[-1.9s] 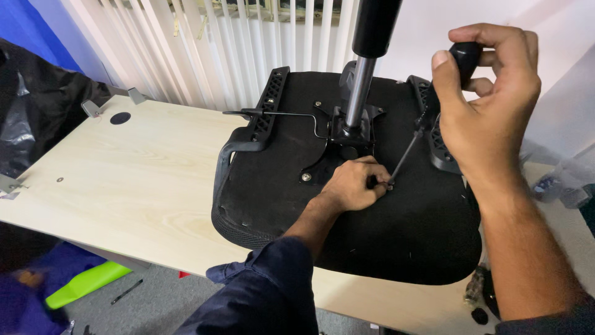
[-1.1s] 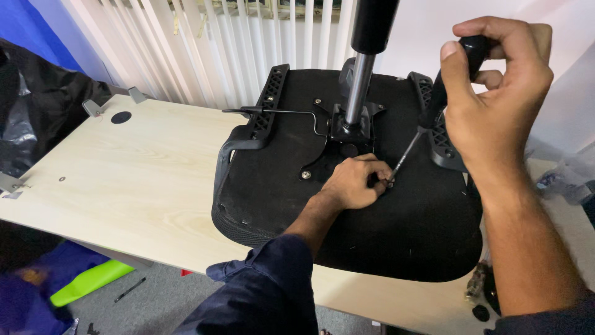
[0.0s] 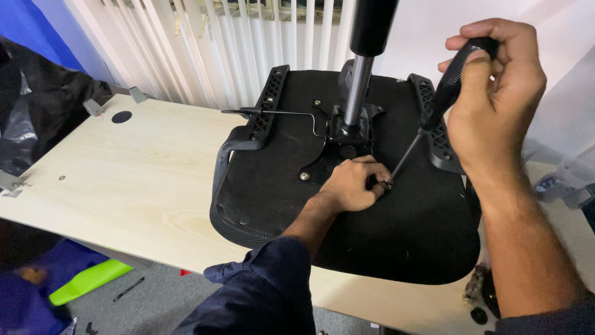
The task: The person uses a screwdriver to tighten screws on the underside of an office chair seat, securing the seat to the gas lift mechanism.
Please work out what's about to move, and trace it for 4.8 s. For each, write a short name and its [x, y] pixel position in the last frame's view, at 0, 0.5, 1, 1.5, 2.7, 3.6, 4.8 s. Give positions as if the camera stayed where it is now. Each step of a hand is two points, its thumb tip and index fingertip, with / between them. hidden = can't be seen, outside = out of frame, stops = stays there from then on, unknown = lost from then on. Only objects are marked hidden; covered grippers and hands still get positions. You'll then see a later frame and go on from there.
black-handled screwdriver: [432, 114] [428, 113] [431, 118] [431, 116] [423, 115] [414, 115] [410, 116]
right hand: [475, 51]/[466, 35] [461, 57]/[473, 34] [453, 58]/[470, 43] [473, 57]/[462, 37] [438, 63]/[441, 38] [444, 60]/[438, 40] [426, 60]/[432, 45]

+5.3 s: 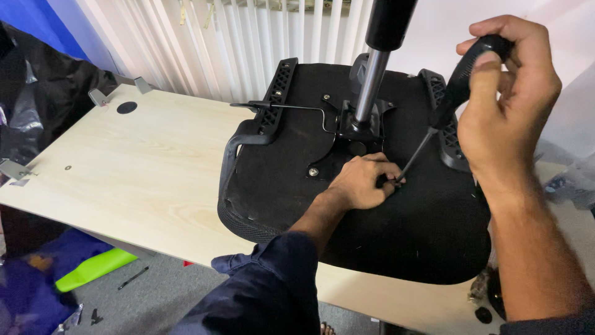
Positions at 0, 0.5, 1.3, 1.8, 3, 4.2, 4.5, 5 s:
black-handled screwdriver: [442, 114] [436, 116] [439, 118] [436, 118] [448, 106] [427, 94] [432, 100] [438, 93]
left hand: [388, 186]/[399, 180] [389, 188]/[399, 180] [390, 188]/[401, 181] [388, 187]/[397, 182] [395, 185]/[401, 177] stops
right hand: [489, 59]/[477, 38] [476, 62]/[479, 35] [473, 67]/[475, 42] [456, 65]/[464, 47] [475, 47]/[477, 26] [447, 39]/[435, 23] [433, 38]/[433, 35] [448, 29]/[450, 9]

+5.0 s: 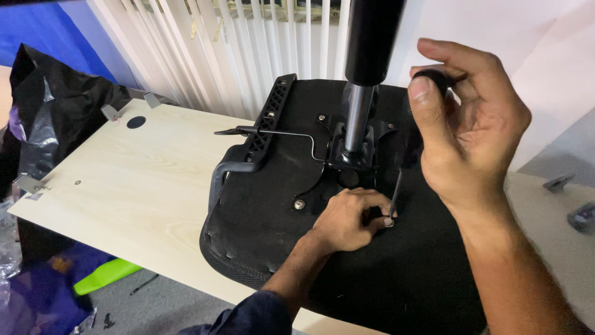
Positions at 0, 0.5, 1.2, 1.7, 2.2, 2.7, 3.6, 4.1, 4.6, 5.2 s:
black-handled screwdriver: [407, 152] [424, 153] [406, 147] [409, 154] [405, 150] [411, 150] [515, 184] [466, 206] [411, 212] [412, 221]
left hand: [388, 223]/[390, 217] [390, 223]/[394, 217] [392, 224]/[392, 216] [390, 223]/[392, 216] [387, 223]/[388, 216] [387, 222]/[390, 216] [382, 222]/[389, 217] [385, 225]/[385, 219] [387, 220]/[375, 209] [387, 229]/[392, 227]
right hand: [414, 79]/[419, 54] [478, 79]/[446, 82] [436, 69]/[420, 73] [443, 66]/[432, 69] [453, 58]/[406, 82] [428, 63]/[437, 59] outside/[578, 127] [511, 164]/[533, 159] [438, 175]/[452, 169] [428, 171]/[427, 163]

